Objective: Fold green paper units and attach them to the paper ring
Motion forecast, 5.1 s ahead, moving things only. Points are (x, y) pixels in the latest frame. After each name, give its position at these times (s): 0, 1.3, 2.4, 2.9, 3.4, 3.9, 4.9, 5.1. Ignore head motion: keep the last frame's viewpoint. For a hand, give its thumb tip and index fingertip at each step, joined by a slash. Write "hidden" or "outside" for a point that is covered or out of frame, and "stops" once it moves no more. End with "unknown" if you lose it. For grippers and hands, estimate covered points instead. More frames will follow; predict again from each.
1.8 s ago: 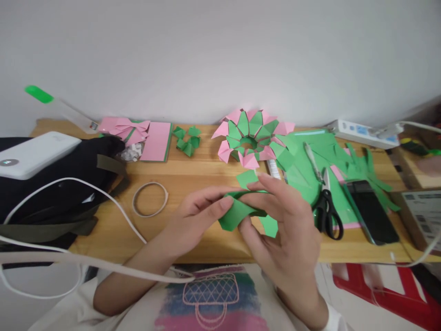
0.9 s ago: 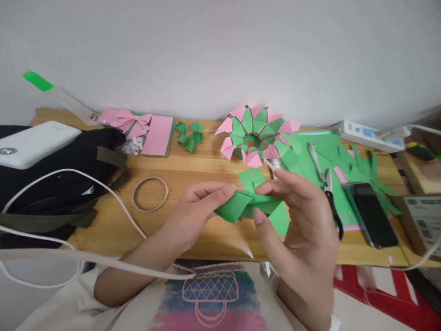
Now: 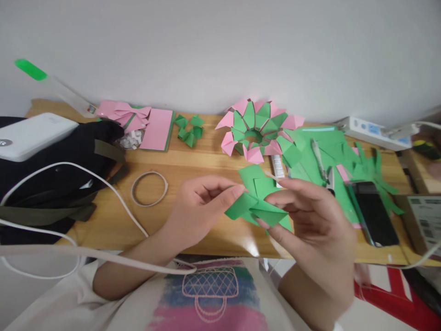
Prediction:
folded green paper unit: (255, 209) (255, 213) (253, 215) (250, 209) (250, 195) (240, 211) (225, 196) (227, 193)
small white tape strip: (273, 177) (272, 173) (257, 171) (259, 168) (272, 160) (252, 174) (242, 180) (242, 182)
left hand: (247, 189)/(245, 195) (256, 200)/(255, 206) (253, 198)/(247, 210) (251, 187)/(240, 203) (247, 193)/(242, 199) (240, 190)/(234, 204) (203, 181)/(206, 182) (202, 208)/(207, 207)
right hand: (265, 218)/(282, 182) (267, 211)/(280, 178) (258, 205)/(265, 175) (256, 199)/(266, 173) (260, 191)/(278, 168) (250, 204)/(258, 178) (236, 199)/(240, 181) (236, 200)/(241, 182)

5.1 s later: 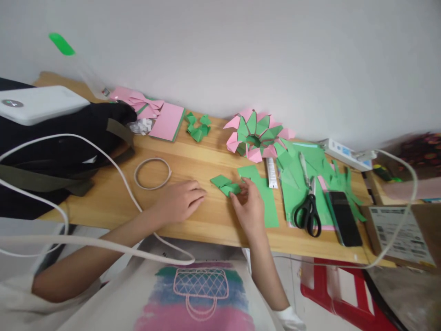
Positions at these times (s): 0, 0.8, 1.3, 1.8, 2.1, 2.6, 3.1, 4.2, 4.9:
small white tape strip: (240, 177) (239, 174) (234, 176) (233, 175) (235, 176) (235, 177) (236, 174) (233, 172) (229, 183)
left hand: (203, 196)/(206, 197) (216, 199)/(222, 192) (217, 198)/(222, 193) (218, 198)/(222, 192) (218, 197)/(223, 192) (218, 199)/(224, 196) (217, 201)/(224, 194) (218, 193)/(224, 188) (216, 189)/(223, 187)
right hand: (233, 193)/(239, 178) (237, 191)/(238, 174) (237, 192)/(234, 175) (234, 192)/(234, 175) (233, 193)/(236, 176) (234, 194)/(237, 176) (233, 193)/(236, 173) (235, 191)/(234, 173) (237, 189)/(232, 185)

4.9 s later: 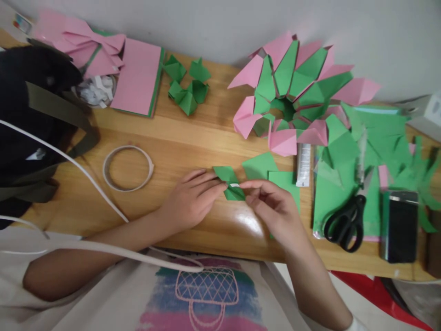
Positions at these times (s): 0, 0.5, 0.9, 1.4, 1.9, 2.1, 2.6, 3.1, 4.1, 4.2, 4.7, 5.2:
left hand: (215, 192)/(227, 188) (214, 192)/(228, 187) (214, 192)/(229, 187) (215, 193)/(228, 187) (210, 195)/(229, 187) (211, 194)/(230, 185) (209, 194)/(231, 187) (209, 194)/(230, 188) (208, 201)/(223, 195) (207, 200)/(222, 194) (217, 207)/(224, 190) (222, 210)/(229, 181)
right hand: (246, 195)/(240, 189) (244, 203)/(233, 188) (243, 209)/(233, 186) (238, 212)/(231, 185) (235, 217)/(230, 184) (236, 217)/(230, 184) (242, 211)/(235, 186) (249, 205)/(232, 185) (253, 196)/(232, 187) (256, 193)/(236, 187) (234, 210)/(230, 193) (230, 209)/(230, 191)

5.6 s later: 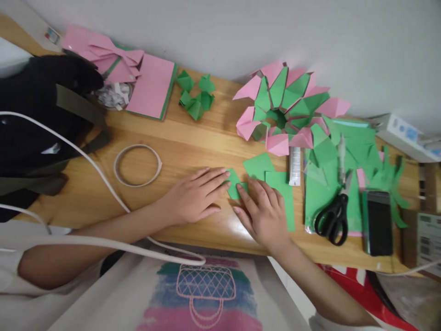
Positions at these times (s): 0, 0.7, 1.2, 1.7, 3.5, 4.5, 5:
left hand: (221, 208)/(229, 183) (226, 202)/(230, 185) (218, 199)/(225, 185) (213, 186)/(231, 179) unknown
right hand: (235, 205)/(238, 186) (227, 210)/(235, 182) (229, 205)/(237, 183) (240, 186)/(247, 175) unknown

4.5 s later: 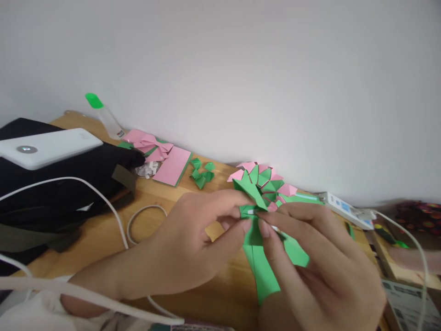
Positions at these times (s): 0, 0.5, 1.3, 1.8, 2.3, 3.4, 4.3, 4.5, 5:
folded green paper unit: (254, 204) (256, 200) (250, 202) (237, 203) (233, 202) (237, 203) (235, 204) stops
small white tape strip: (250, 212) (247, 204) hidden hidden hidden hidden hidden hidden hidden
left hand: (247, 221)/(259, 229) (241, 215)/(249, 212) (240, 206)/(248, 184) (233, 206)/(253, 180) (232, 208)/(251, 179) (233, 213)/(256, 178) (235, 215)/(251, 180) (236, 215)/(254, 185) (233, 217)/(256, 190)
right hand: (266, 226)/(259, 219) (261, 207)/(272, 176) (281, 222)/(283, 227) (247, 216)/(246, 246) (241, 212)/(240, 238) (246, 216)/(245, 241) (245, 217)/(247, 241) (244, 218)/(244, 242) (240, 220)/(245, 246)

